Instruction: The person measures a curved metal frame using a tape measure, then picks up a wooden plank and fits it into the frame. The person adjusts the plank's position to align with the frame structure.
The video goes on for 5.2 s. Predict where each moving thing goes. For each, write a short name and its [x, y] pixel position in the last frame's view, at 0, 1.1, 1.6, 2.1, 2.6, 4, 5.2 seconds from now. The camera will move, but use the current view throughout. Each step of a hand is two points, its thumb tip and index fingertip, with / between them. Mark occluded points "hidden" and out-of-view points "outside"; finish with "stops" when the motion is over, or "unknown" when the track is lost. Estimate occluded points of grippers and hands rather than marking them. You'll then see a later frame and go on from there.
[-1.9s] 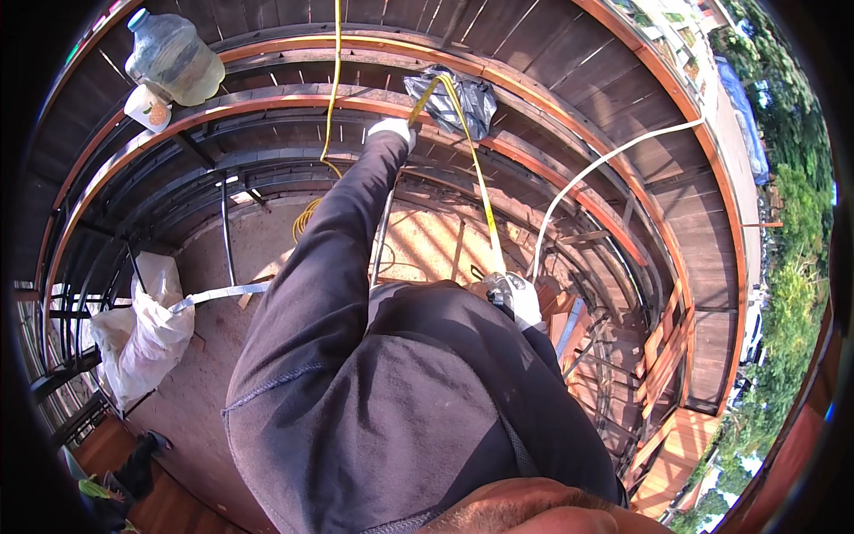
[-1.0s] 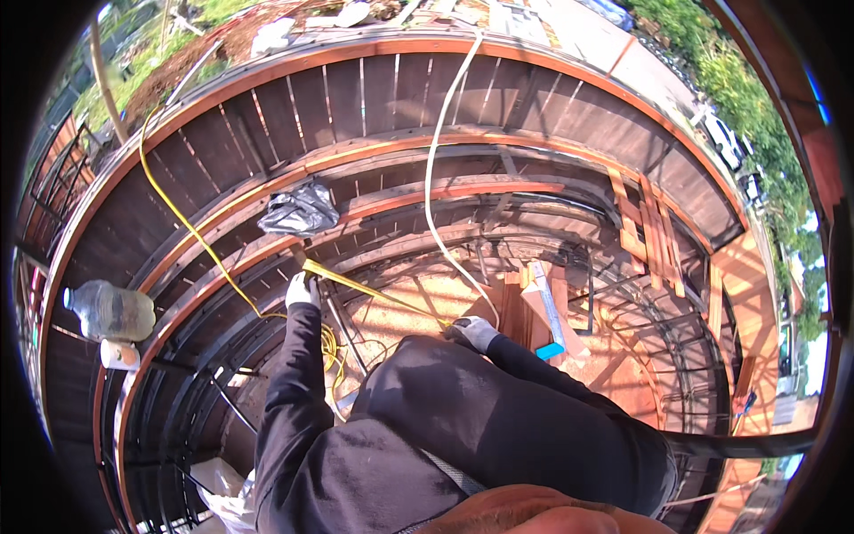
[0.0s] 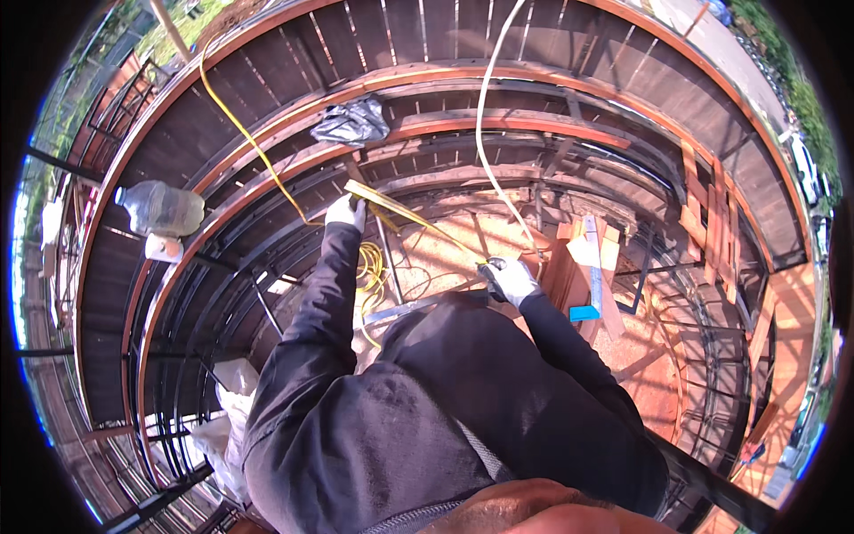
black tape measure with yellow blade: [490, 276] [445, 251] [439, 226] [428, 204] [432, 210] stops
left hand: [362, 201]/[357, 200] [348, 177]/[345, 178] [348, 170]/[344, 172] [352, 168]/[348, 171] [354, 174]/[349, 176] stops
right hand: [483, 271]/[485, 274] [434, 244]/[436, 244] [421, 213]/[428, 220] [404, 185]/[414, 195] [409, 190]/[417, 200] stops

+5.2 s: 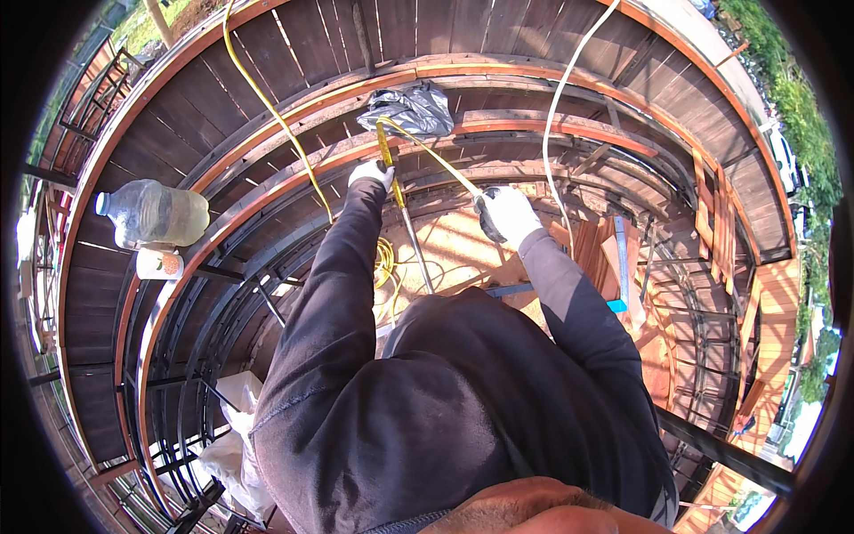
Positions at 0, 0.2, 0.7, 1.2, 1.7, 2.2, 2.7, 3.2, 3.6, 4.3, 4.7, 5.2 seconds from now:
black tape measure with yellow blade: [487, 216] [484, 216] [506, 249] [526, 350] [533, 376] [534, 442] [536, 443] [538, 445] [493, 437] [529, 506] [501, 506] outside
left hand: [394, 168]/[381, 170] [392, 167]/[382, 168] [385, 178]/[386, 170] [471, 315]/[469, 307] [478, 316]/[480, 306] [533, 322]/[529, 313] [555, 344]/[551, 337] [578, 335]/[573, 327] [576, 338]/[575, 335] [578, 476]/[575, 473] [575, 477]/[577, 474] outside
right hand: [478, 198]/[483, 210] [476, 201]/[480, 210] [506, 242]/[506, 250] [523, 350]/[521, 351] [534, 384]/[532, 381] [538, 436]/[536, 436] [512, 440]/[510, 438] [544, 439]/[542, 437] [490, 433]/[489, 430] [529, 513]/[532, 507] [509, 506]/[506, 502] [482, 528]/[483, 524]

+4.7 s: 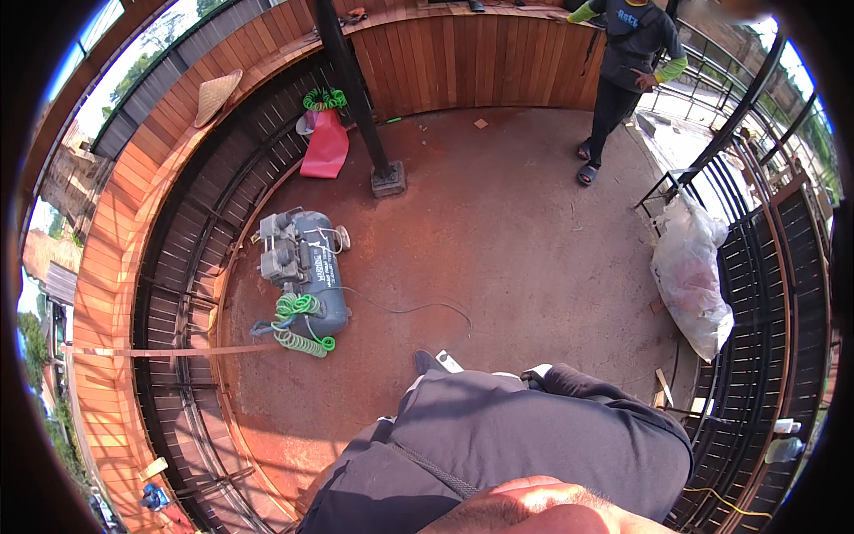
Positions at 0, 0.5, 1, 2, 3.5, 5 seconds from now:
black tape measure with yellow blade: [530, 379] [533, 263] [526, 164] [583, 158] [675, 226] [706, 268]
left hand: [396, 414]/[394, 418] [368, 270]/[369, 275] [442, 164]/[443, 167] [574, 107]/[576, 105] [674, 187]/[676, 189] [727, 236]/[727, 234]
right hand: [520, 383]/[521, 383] [503, 304]/[500, 308] [515, 153]/[518, 161] [576, 168]/[584, 175] [676, 233]/[672, 230] [716, 263]/[714, 260]

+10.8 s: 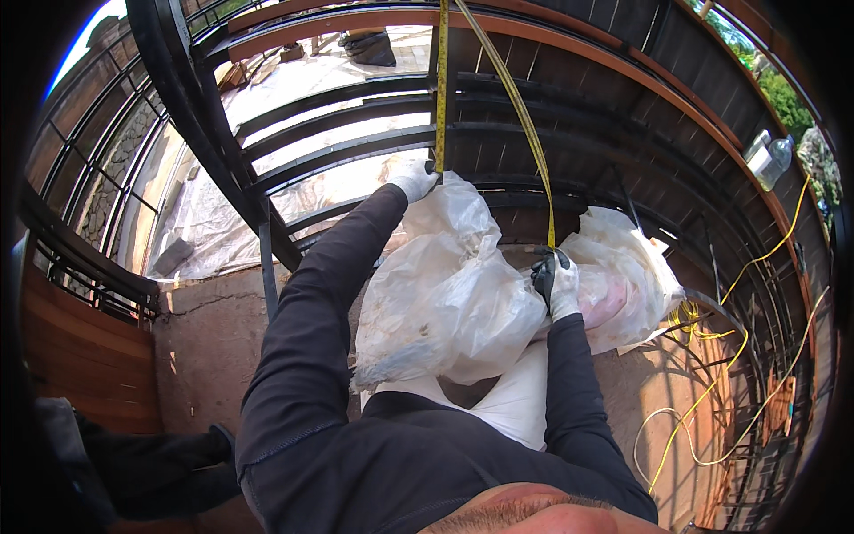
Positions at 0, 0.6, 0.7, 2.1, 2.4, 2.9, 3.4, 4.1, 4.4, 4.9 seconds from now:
black tape measure with yellow blade: [544, 278] [546, 278] [545, 277] [509, 272] stops
left hand: [440, 176]/[426, 171] [355, 209]/[347, 205] [358, 216]/[348, 212] [354, 161]/[338, 146] [356, 162]/[346, 152] [410, 178]/[404, 174] [394, 193]/[394, 190] [377, 211]/[370, 203] [360, 215]/[355, 208] [375, 222]/[367, 211]
right hand: [549, 253]/[540, 254] [553, 255]/[541, 253] [551, 256]/[540, 253] [514, 254]/[509, 249] stops

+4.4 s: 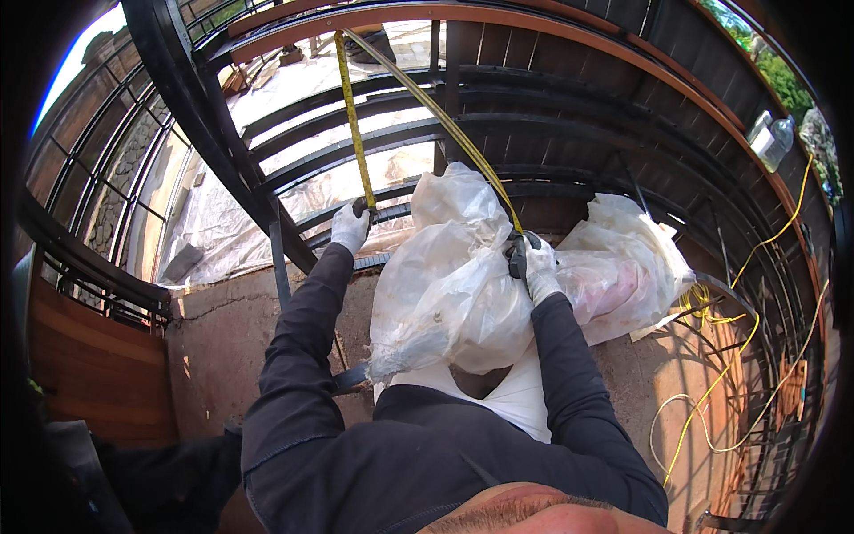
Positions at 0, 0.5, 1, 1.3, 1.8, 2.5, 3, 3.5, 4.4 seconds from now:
left hand: [369, 209]/[363, 203] [383, 216]/[376, 205] [436, 159]/[429, 151] [445, 154]/[438, 142] [453, 154]/[442, 141] [447, 152]/[443, 147] [447, 153]/[438, 145] [446, 153]/[436, 143] [442, 153]/[432, 137]

